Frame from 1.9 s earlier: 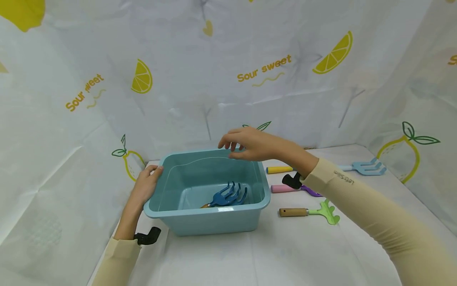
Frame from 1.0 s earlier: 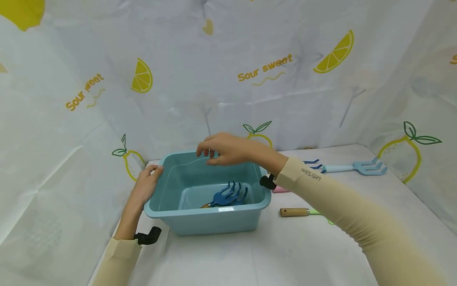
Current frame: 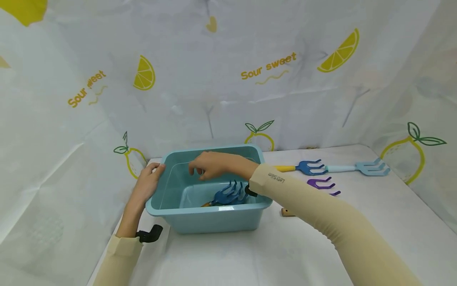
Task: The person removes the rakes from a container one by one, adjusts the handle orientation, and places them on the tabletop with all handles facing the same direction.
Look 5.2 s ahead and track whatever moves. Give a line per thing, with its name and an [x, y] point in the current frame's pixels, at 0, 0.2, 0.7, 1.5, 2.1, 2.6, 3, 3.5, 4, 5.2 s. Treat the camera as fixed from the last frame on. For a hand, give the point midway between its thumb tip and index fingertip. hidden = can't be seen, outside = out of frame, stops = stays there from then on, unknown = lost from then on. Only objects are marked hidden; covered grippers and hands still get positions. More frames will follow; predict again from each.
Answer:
blue rake with wooden handle: [216, 202] [216, 202] [216, 202] [216, 202] [216, 202] [216, 202] [216, 202] [216, 202] [216, 202] [212, 192]
right hand: [199, 179] [199, 181] [201, 185] [202, 202] [208, 210] [210, 210] [206, 211] [203, 214] [206, 212] [199, 202]

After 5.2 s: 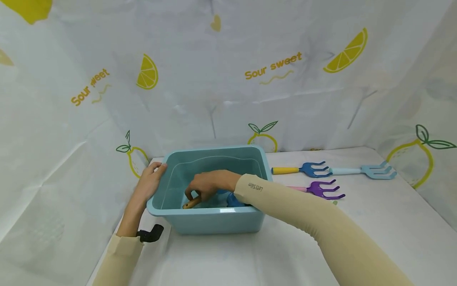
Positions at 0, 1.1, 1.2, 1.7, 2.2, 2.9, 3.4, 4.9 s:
blue rake with wooden handle: [214, 193] [210, 181] [210, 180] [208, 177] [208, 174] [216, 162] [225, 156] [264, 145]
right hand: [201, 203] [198, 188] [198, 187] [195, 182] [194, 180] [203, 169] [212, 164] [250, 153]

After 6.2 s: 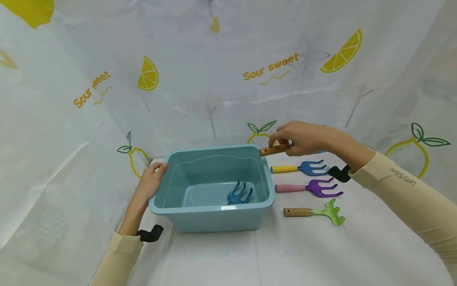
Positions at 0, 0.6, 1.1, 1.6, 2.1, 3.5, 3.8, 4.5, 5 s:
blue rake with wooden handle: [298, 145] [311, 149] [318, 151] [331, 154] [346, 159] [382, 175] [379, 181] [373, 184] [372, 184]
right hand: [285, 152] [297, 154] [304, 157] [315, 159] [330, 164] [369, 179] [367, 183] [360, 185] [361, 185]

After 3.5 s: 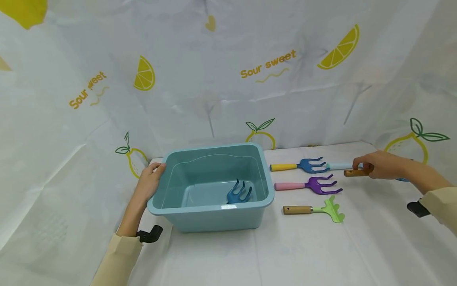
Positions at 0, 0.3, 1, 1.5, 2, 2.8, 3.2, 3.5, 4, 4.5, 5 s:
blue rake with wooden handle: [381, 172] [378, 177] [372, 181] stops
right hand: [369, 175] [367, 179] [359, 182] [361, 182] [359, 180] [322, 159] [295, 155] [281, 153] [260, 153] [243, 156] [222, 160]

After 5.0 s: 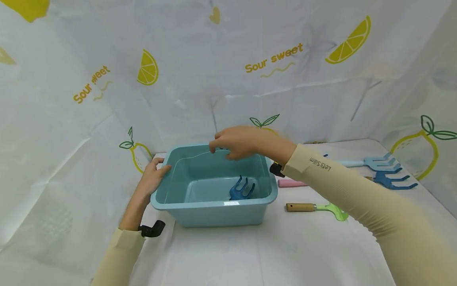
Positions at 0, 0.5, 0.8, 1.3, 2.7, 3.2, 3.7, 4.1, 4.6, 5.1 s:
blue rake with yellow handle: [233, 198] [233, 198] [233, 198] [233, 198] [233, 198] [232, 198] [230, 196] [226, 193] [221, 188] [217, 184]
right hand: [225, 157] [208, 169] [211, 176] [209, 185] [220, 204] [225, 203] [227, 201] [220, 194] [209, 190] [203, 188]

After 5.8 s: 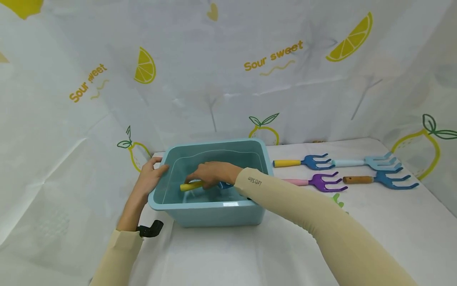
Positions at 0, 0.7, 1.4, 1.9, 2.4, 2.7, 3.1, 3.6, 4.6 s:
blue rake with yellow handle: [214, 182] [213, 180] [213, 180] [209, 179] [209, 174] [210, 168] [216, 161] [231, 150] [295, 147]
right hand: [198, 187] [198, 185] [200, 186] [197, 185] [197, 180] [198, 173] [204, 166] [219, 154] [281, 153]

